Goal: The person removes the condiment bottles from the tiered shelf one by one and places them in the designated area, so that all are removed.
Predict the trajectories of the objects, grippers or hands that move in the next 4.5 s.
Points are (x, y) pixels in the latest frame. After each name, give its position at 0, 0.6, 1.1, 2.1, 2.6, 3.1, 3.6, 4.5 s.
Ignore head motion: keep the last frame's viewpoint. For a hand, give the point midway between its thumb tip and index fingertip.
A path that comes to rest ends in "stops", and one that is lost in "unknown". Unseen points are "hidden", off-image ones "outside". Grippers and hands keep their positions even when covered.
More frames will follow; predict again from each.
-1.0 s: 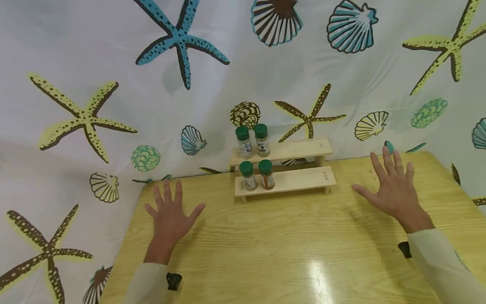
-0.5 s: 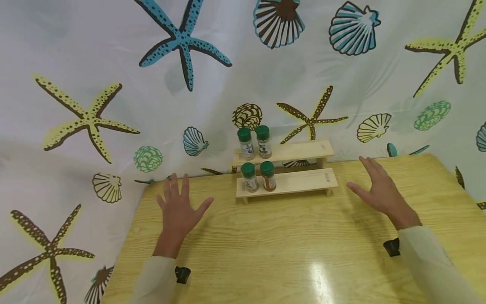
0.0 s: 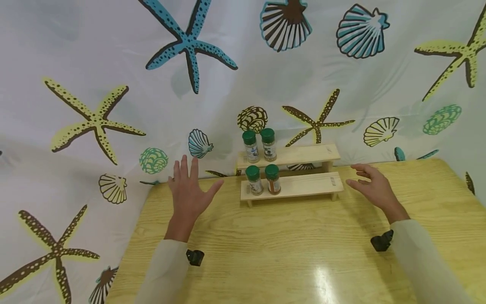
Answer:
green-capped spice bottle with white label: (251, 146) (251, 146) (251, 146) (251, 151) (251, 148) (248, 145) (229, 158) (211, 199)
left hand: (200, 168) (211, 156) (221, 150) (241, 146) (242, 145) (238, 143) (222, 155) (206, 193)
right hand: (325, 171) (314, 175) (311, 177) stops

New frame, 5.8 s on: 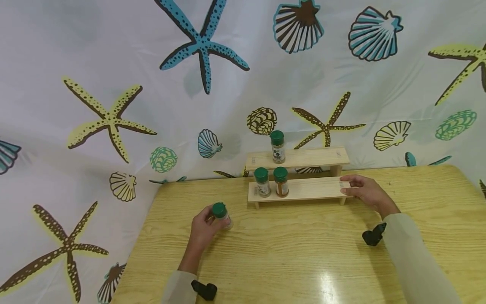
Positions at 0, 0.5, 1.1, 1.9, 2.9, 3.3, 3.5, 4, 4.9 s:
green-capped spice bottle with dark-printed label: (278, 147) (278, 147) (278, 147) (278, 147) (277, 147) (277, 145) (275, 142) (264, 140) (207, 168)
left hand: (215, 206) (211, 194) (222, 163) (255, 140) (265, 144) (264, 142) (263, 140) (251, 138) (200, 165)

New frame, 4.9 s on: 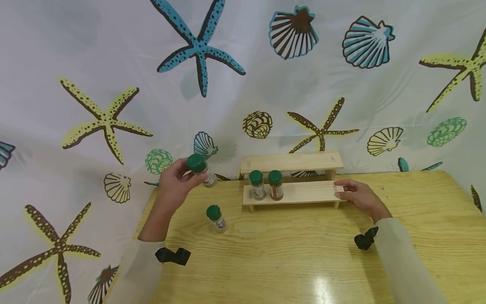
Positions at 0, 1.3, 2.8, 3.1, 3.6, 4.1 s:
green-capped spice bottle with dark-printed label: (202, 171) (195, 221) (199, 219) stops
left hand: (196, 167) (189, 211) (187, 204) (191, 194) (209, 177) (231, 175)

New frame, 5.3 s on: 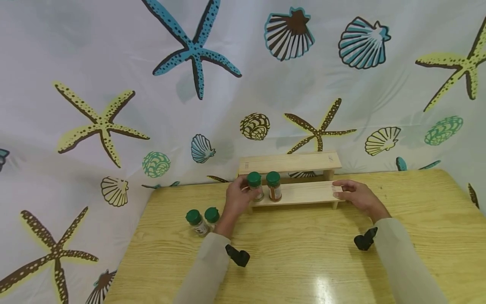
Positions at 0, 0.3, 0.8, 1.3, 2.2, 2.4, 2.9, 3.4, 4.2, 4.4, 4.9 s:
green-capped bottle of pale seasoning: (256, 187) (252, 185) (243, 190) (234, 222) (213, 241) stops
left hand: (244, 181) (240, 180) (232, 184) (223, 213) (205, 229) (205, 229) (205, 226) (203, 226) (189, 214) (196, 202) (220, 180)

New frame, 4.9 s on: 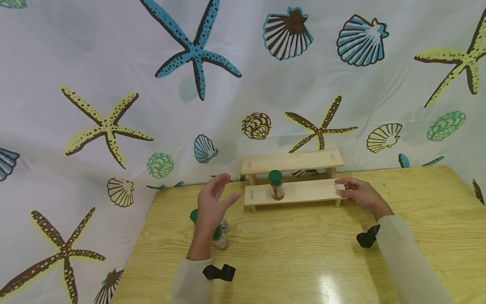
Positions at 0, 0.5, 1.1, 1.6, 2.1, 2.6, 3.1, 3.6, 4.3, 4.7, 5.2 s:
green-capped bottle of red-orange spice: (276, 185) (276, 185) (276, 185) (276, 185) (271, 181) (261, 174) (225, 180) (192, 206) (189, 230) (194, 236) (197, 238)
left hand: (223, 179) (252, 177) (263, 178) (265, 178) (261, 176) (251, 171) (219, 175) (190, 196) (186, 217) (189, 223) (192, 225)

